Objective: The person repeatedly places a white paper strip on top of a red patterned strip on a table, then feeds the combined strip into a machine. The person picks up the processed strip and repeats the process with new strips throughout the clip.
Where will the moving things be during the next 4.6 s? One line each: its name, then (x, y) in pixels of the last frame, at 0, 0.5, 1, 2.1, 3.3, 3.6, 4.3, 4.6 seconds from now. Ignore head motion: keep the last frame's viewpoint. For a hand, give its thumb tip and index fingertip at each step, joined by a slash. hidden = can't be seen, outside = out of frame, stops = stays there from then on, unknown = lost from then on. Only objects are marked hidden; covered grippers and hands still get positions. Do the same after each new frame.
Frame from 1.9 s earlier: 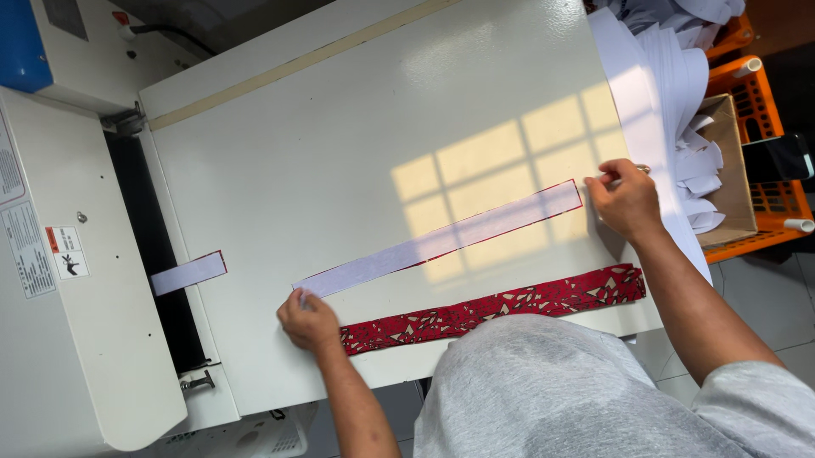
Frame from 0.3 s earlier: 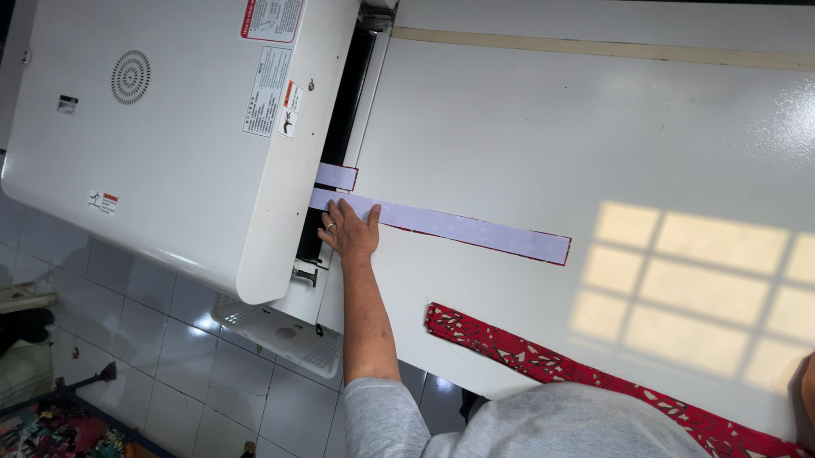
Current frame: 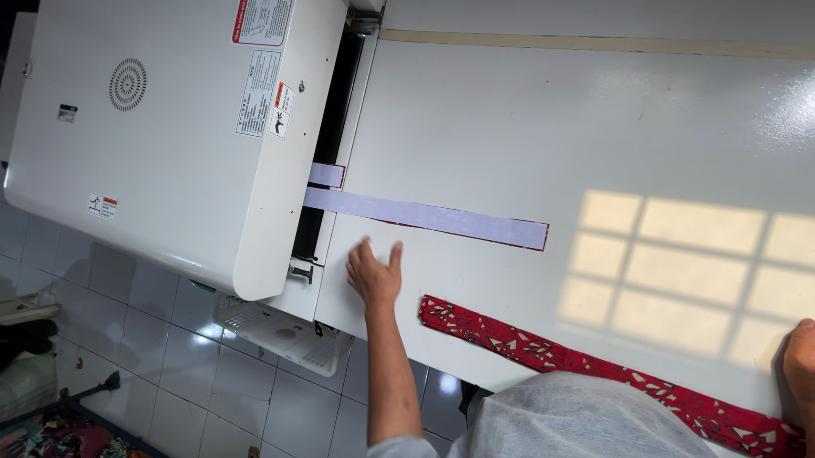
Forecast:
red patterned fabric strip: hidden (600, 373) (595, 376) (589, 386) (594, 304) (593, 302) (600, 312) (600, 312)
left hand: (401, 247)/(366, 238) (433, 321)/(422, 322) (416, 329)/(410, 313) (454, 359)/(449, 353) (441, 270)/(416, 250) (456, 281)/(433, 260) (451, 301)/(432, 283) (453, 307)/(432, 289)
right hand: (790, 313)/(794, 317) outside (812, 342)/(814, 344) (796, 338)/(799, 339) (746, 337)/(786, 319) (751, 335)/(814, 334) outside outside

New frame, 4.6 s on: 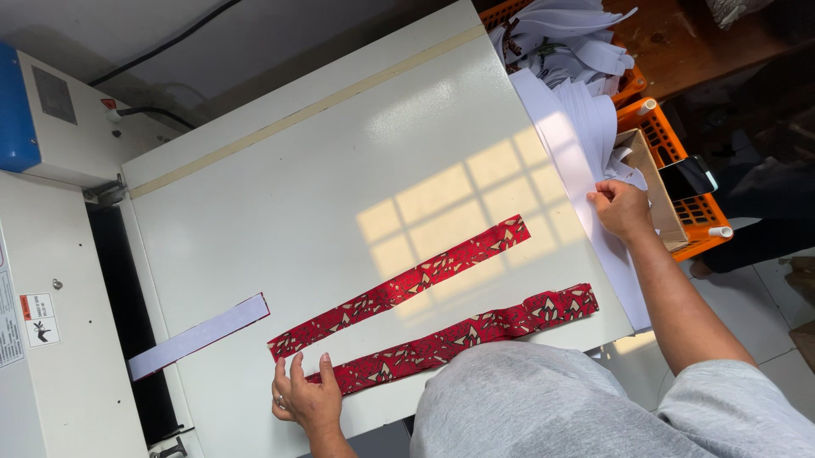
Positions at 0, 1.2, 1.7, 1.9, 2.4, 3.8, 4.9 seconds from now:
white paper strip: (588, 204) (376, 339) (407, 285) (411, 283) (408, 281) (407, 281) (249, 224)
left hand: (327, 358)/(302, 356) (279, 382)/(271, 372) (270, 349)/(272, 346) (276, 346)/(274, 348) (275, 344)/(273, 352) (288, 340)/(280, 344) (233, 246)/(186, 267)
right hand: (591, 195)/(596, 191) (517, 291)/(518, 282) (527, 226)/(529, 227) (521, 226)/(528, 228) (520, 226)/(530, 229) (538, 215)/(550, 212) unknown

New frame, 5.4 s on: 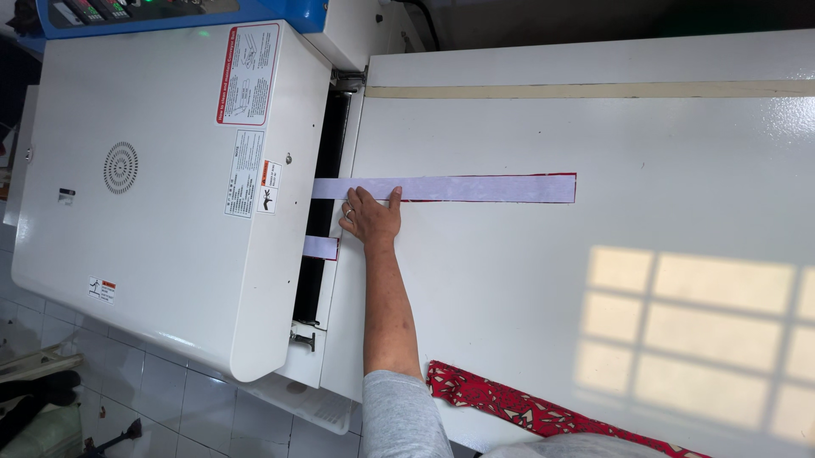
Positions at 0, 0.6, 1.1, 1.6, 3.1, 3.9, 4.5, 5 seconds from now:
white paper strip: (441, 188) (406, 247) stops
red patterned fabric strip: hidden hidden outside outside (605, 381) (599, 391) stops
left hand: (400, 190)/(358, 191) (433, 373)/(405, 367) (419, 396)/(416, 397) (431, 455)/(431, 446) (463, 338)/(424, 310) (464, 370)/(432, 341) (471, 379)/(442, 351) (472, 378)/(443, 350)

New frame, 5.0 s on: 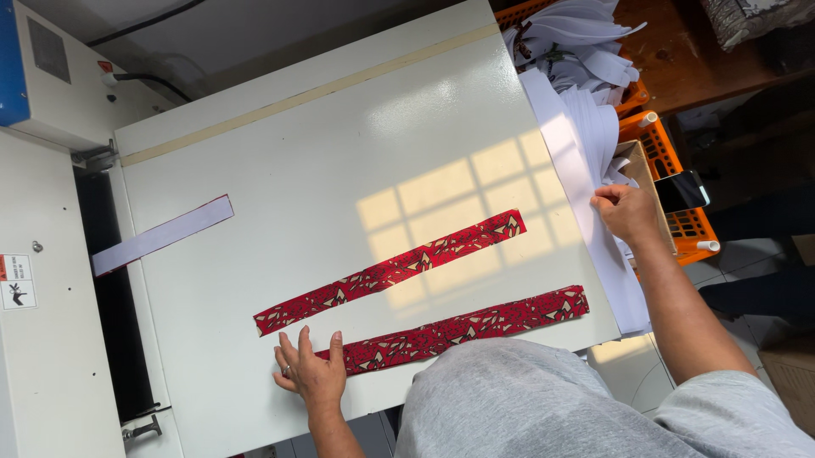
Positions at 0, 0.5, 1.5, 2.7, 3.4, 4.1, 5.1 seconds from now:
white paper strip: (586, 204) (588, 195) (399, 305) (408, 262) stops
left hand: (339, 336)/(307, 330) (344, 335)/(312, 328) (272, 342)/(270, 338) (267, 320)/(261, 327) (271, 321)/(261, 325) (315, 304)/(280, 311) (315, 303)/(281, 310)
right hand: (593, 200)/(598, 196) (603, 181)/(608, 180) (515, 271)/(520, 267) (512, 222)/(519, 220) (511, 221)/(519, 211) (518, 221)/(530, 207) (521, 214)/(531, 202)

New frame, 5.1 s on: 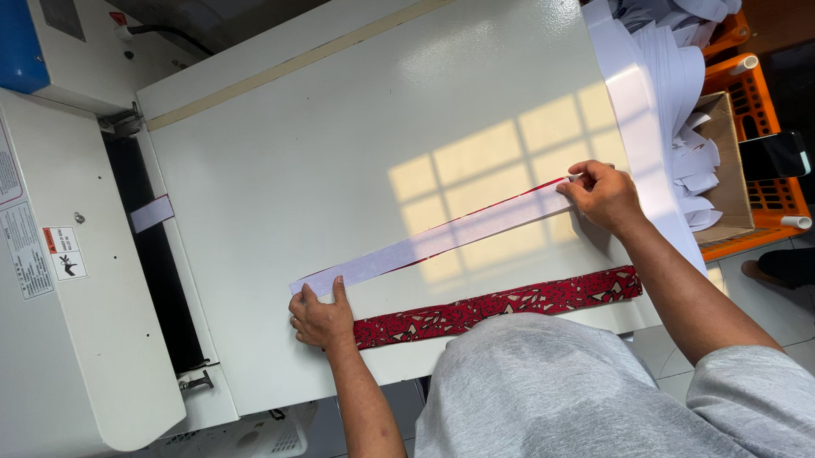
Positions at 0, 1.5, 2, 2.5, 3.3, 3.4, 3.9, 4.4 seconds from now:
white paper strip: (433, 240) (285, 241) (269, 232) (230, 273) stops
red patterned fabric strip: hidden hidden hidden hidden (499, 311) (500, 312) (491, 322) (486, 336)
left hand: (341, 281)/(307, 287) (266, 258)/(224, 269) (241, 249)/(210, 263) (284, 280)/(245, 289) (330, 357)/(332, 357) (330, 358)/(331, 357) (346, 360)/(337, 356) (349, 357)/(347, 352)

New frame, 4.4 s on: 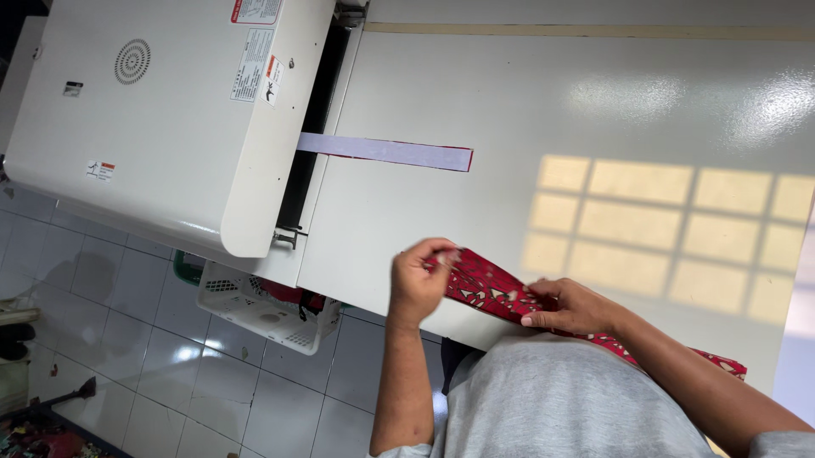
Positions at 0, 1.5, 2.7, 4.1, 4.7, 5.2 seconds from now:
red patterned fabric strip: (567, 318) (556, 224) stops
white paper strip: hidden (794, 253) outside (520, 246) (550, 235) (553, 236)
left hand: (454, 254)/(454, 250) (444, 240)/(408, 216) (441, 256)/(416, 235) (407, 221)/(408, 222) (404, 212)/(401, 214) (400, 213)/(394, 214)
right hand: (528, 321)/(526, 304) (762, 264)/(798, 265) outside (661, 277)/(657, 280) (683, 257)/(688, 258) (681, 259)/(693, 260)

